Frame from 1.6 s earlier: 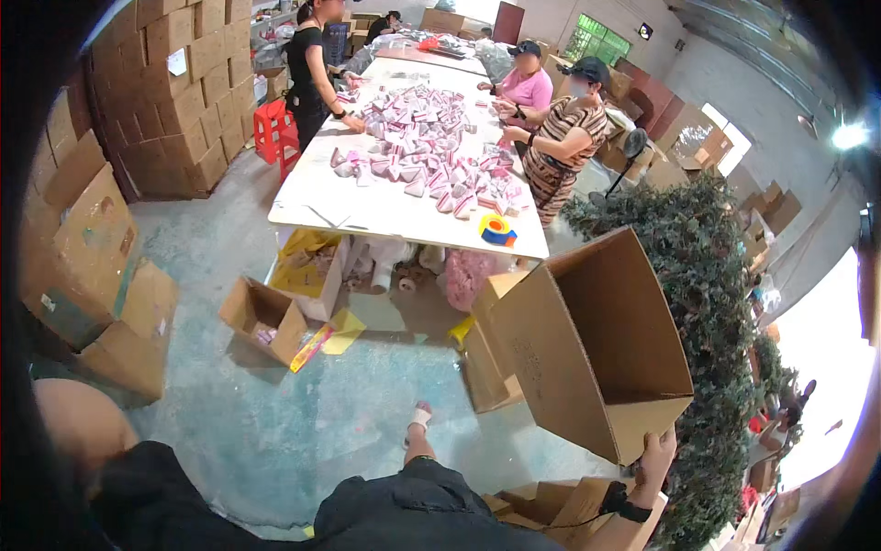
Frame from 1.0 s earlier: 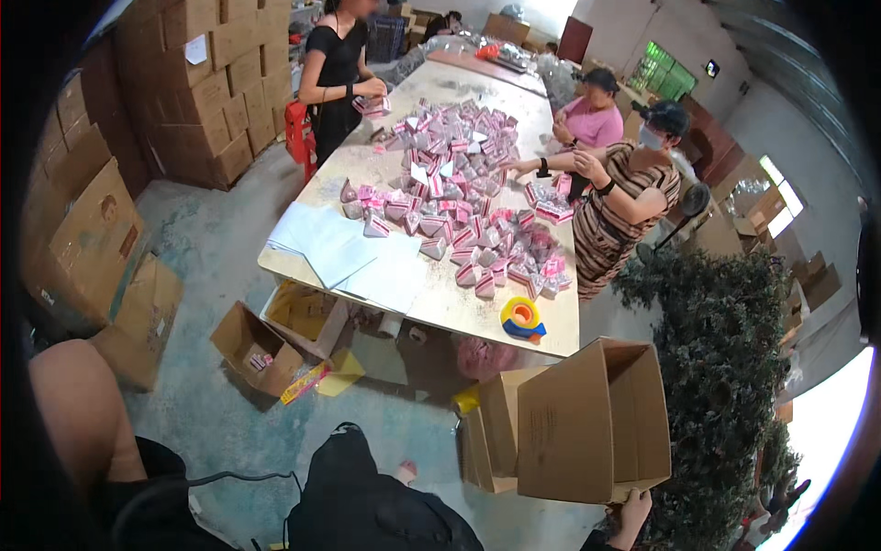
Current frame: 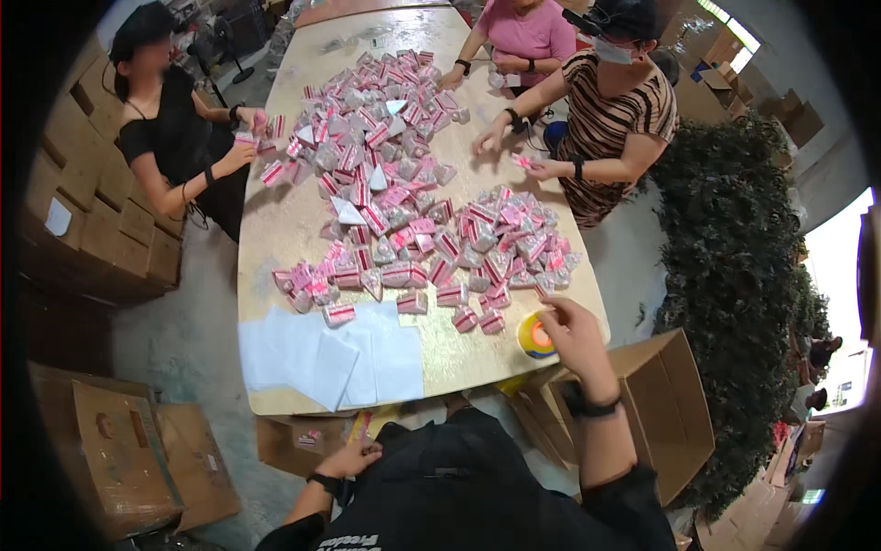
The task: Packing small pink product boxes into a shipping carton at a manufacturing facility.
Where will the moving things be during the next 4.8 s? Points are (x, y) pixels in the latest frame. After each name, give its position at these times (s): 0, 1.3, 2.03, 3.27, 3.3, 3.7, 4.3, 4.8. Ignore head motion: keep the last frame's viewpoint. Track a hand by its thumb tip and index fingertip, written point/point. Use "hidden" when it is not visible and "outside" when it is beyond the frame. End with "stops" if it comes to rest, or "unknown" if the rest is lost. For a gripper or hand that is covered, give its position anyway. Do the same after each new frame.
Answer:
open cardboard shipping carton: (647, 410) (647, 410) (625, 413) (648, 412) (647, 411) (642, 411) (654, 405) (641, 408)
bundle of pink cake-slice products: (540, 258) (690, 366) (606, 394) stops
bundle of pink cake-slice products: (308, 282) (319, 281) (362, 244) (604, 425) stops
bundle of pink cake-slice products: hidden hidden (501, 253) (501, 253) (501, 253) (501, 253) (495, 253) (623, 249)
left hand: (380, 456)/(379, 450) (323, 286)/(309, 275) (336, 218)/(354, 201) (544, 325)/(540, 310) (515, 324)/(507, 306) (487, 292)/(481, 275) (492, 253)/(486, 255) (646, 226)/(646, 222)
right hand: (544, 317)/(547, 306) (756, 375)/(758, 347) (655, 462)/(653, 461) (673, 473)/(674, 474) (675, 473)/(676, 474) (629, 469)/(651, 453) (649, 490)/(673, 476) (665, 476)/(690, 473)

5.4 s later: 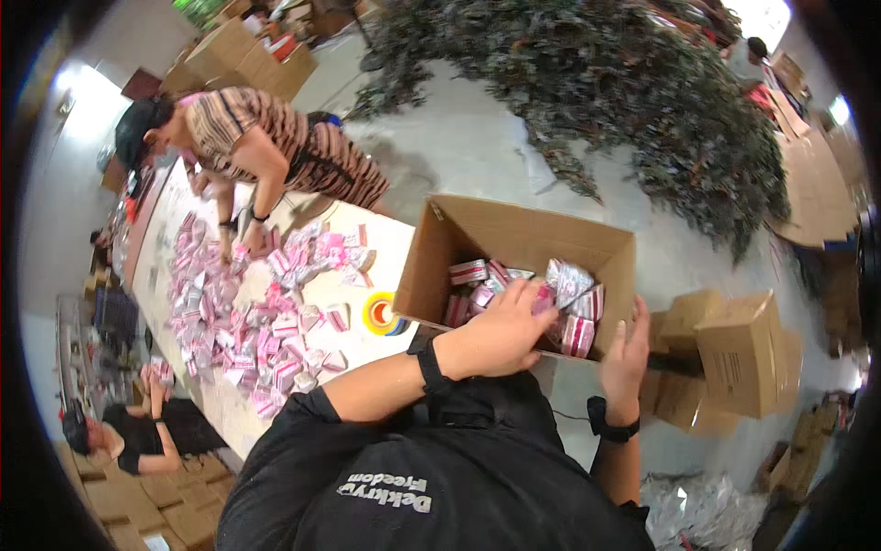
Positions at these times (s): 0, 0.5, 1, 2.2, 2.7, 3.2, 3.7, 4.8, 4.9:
open cardboard shipping carton: (520, 275) (538, 289) (534, 288) (477, 310) (417, 374) stops
bundle of pink cake-slice products: (553, 303) (510, 287) (510, 287) hidden hidden hidden hidden hidden hidden
bundle of pink cake-slice products: (341, 252) (345, 252) (339, 227) hidden hidden hidden hidden hidden hidden
white tissue paper sheet: hidden hidden hidden (326, 435) (326, 435) (337, 428) (297, 443) stops
left hand: (536, 346)/(555, 308) (347, 243)/(329, 232) (323, 226)/(319, 214) (339, 448)/(320, 455) (341, 460)/(330, 453) (341, 462)/(336, 457) (316, 450)/(320, 446) (322, 448)/(329, 439) (322, 449)/(330, 440)
right hand: (623, 324)/(640, 296) (637, 325)/(649, 308) (629, 328)/(643, 312) (543, 298)/(564, 269) (385, 439)/(385, 414) (378, 411)/(388, 397) (330, 444)/(334, 438) (328, 453)/(333, 444) (327, 454)/(333, 445)

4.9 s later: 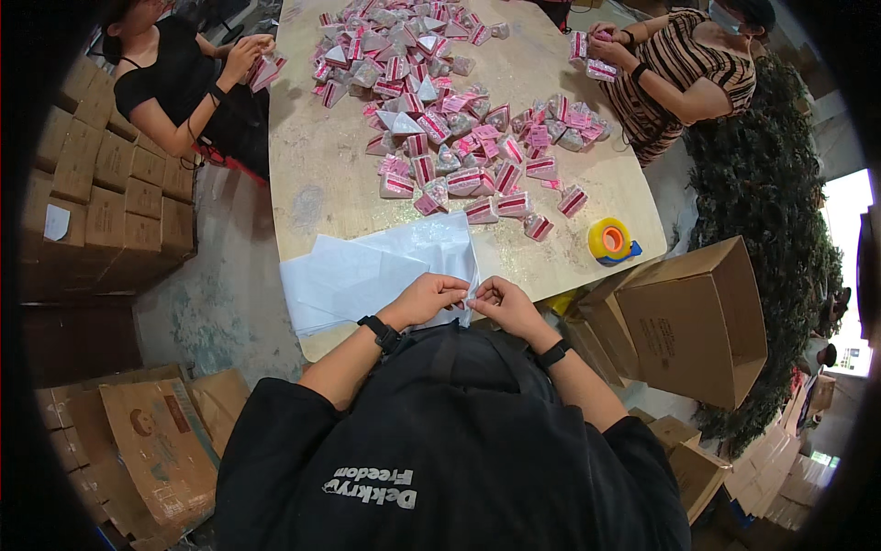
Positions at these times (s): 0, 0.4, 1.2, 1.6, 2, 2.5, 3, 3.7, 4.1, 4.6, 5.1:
white tissue paper sheet: (447, 262) (447, 261) (449, 261) (453, 261) (453, 262) (453, 262) (454, 270) (468, 272) (451, 270) (467, 263) (591, 333)
left hand: (463, 294)/(470, 290) (463, 291)/(470, 290) (462, 289)/(466, 292) (465, 291)/(466, 296) (464, 294)/(465, 296) (464, 294)/(465, 296) (466, 305)/(466, 306) (468, 294)/(467, 297) (431, 273)/(429, 274) (445, 270)/(445, 257) (488, 304)/(513, 236)
right hand: (470, 305)/(479, 300) (469, 303)/(480, 299) (471, 303)/(480, 297) (469, 306)/(479, 299) (468, 308)/(478, 301) (468, 309)/(478, 303) (471, 301)/(477, 310) (489, 290)/(492, 298) (476, 293)/(490, 275) (495, 285)/(480, 264) (619, 309)/(593, 275)

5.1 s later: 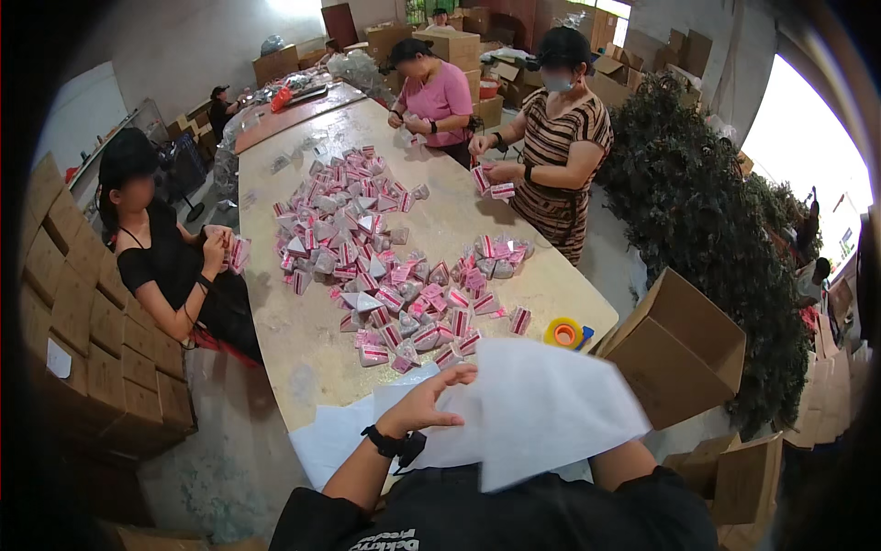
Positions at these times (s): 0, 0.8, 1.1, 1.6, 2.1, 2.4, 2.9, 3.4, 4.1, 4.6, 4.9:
white tissue paper sheet: (544, 410) (589, 350) (621, 339) (623, 334) (638, 369) (653, 414) (706, 464) (718, 480) (710, 489) stops
left hand: (462, 421)/(468, 367) (491, 361)/(479, 354) (530, 371)/(533, 347) (525, 325)/(520, 317) (548, 362)/(558, 340) (581, 417)/(584, 405) (684, 437)/(693, 414) (705, 452)/(715, 433) (711, 442)/(703, 444) (712, 449)/(703, 450) (705, 448)/(692, 451)
right hand: (551, 385)/(528, 371) (701, 335)/(688, 306) (727, 318)/(711, 288) (569, 384)/(567, 363) (624, 419)/(611, 420) (635, 460)/(630, 458) (706, 498)/(710, 491) (718, 511)/(727, 501) (708, 520)/(710, 512) (705, 528)/(712, 520) (705, 528)/(710, 521)

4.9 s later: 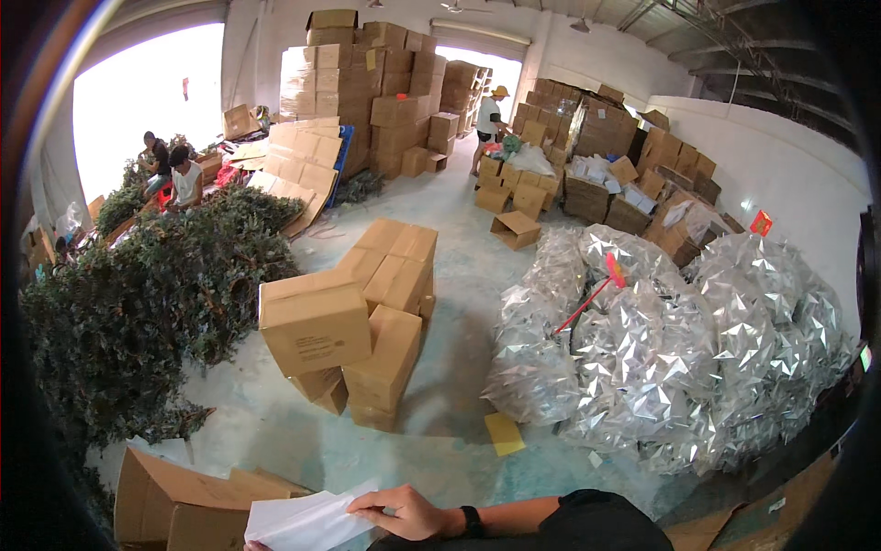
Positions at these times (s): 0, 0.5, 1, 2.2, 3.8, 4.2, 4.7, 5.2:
white tissue paper sheet: (308, 521) (309, 518) (312, 519) (332, 502) (337, 534) (327, 533) (327, 538) (335, 545)
left hand: (255, 543)/(267, 539) (257, 544)/(265, 537) (252, 539)/(269, 534) (304, 527)/(291, 517) (297, 537)/(290, 525) (293, 532)/(282, 521) (286, 537)/(281, 535) (304, 532)/(300, 526)
right hand: (363, 514)/(352, 507) (363, 521)/(352, 514) (359, 526)/(350, 518) (654, 192)/(668, 163) (366, 528)/(356, 521) (367, 533)/(356, 525) stops

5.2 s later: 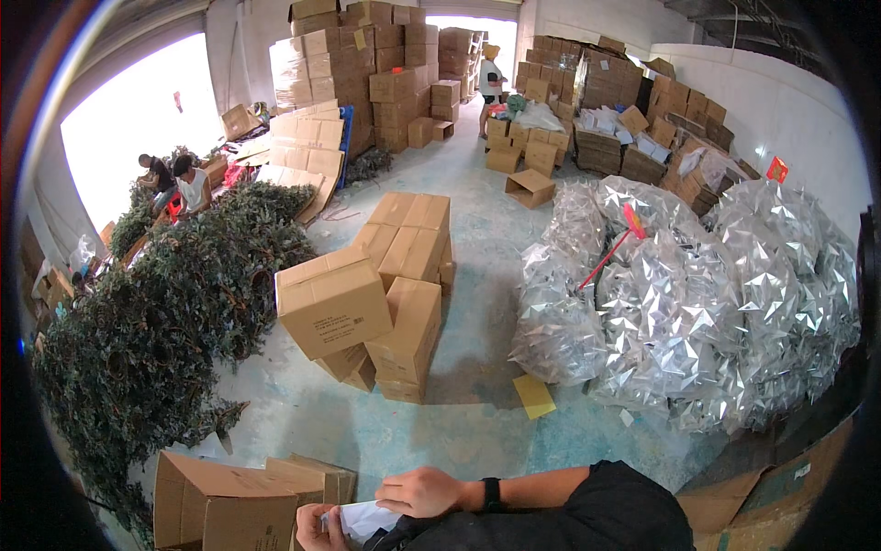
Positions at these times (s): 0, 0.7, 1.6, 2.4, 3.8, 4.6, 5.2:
white tissue paper sheet: (361, 521) (365, 508) (399, 421) (412, 461) (347, 541) outside outside
left hand: (331, 510)/(328, 505) (350, 515)/(332, 502) (327, 496)/(330, 488) (365, 515)/(367, 505) outside/(322, 545) outside outside
right hand: (386, 508)/(385, 499) (385, 491)/(380, 484) (453, 381)/(461, 386) (457, 375)/(453, 379) (358, 509)/(325, 502) (360, 543)/(356, 544) outside

